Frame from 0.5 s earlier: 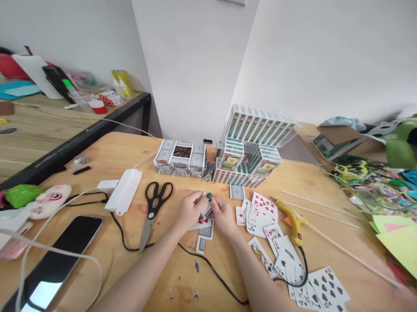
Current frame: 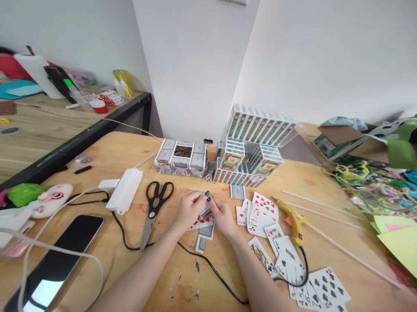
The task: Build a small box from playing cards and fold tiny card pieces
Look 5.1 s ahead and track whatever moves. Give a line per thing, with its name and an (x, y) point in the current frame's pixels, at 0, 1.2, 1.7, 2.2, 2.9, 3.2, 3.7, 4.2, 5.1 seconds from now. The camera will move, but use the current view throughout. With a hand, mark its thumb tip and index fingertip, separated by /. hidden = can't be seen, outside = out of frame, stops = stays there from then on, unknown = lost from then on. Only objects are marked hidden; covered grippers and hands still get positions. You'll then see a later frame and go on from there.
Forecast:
small folded playing-card piece: (205, 209) (203, 209) (204, 212) (203, 210) (203, 213) (203, 213) (199, 208) (199, 208) (201, 196)
left hand: (207, 195)/(208, 200) (204, 192)/(208, 198) (207, 195)/(209, 200) (207, 196)/(209, 200) (206, 195)/(208, 201) (205, 195)/(207, 201) (200, 192)/(203, 197) (201, 193)/(203, 197) (193, 190)/(193, 190)

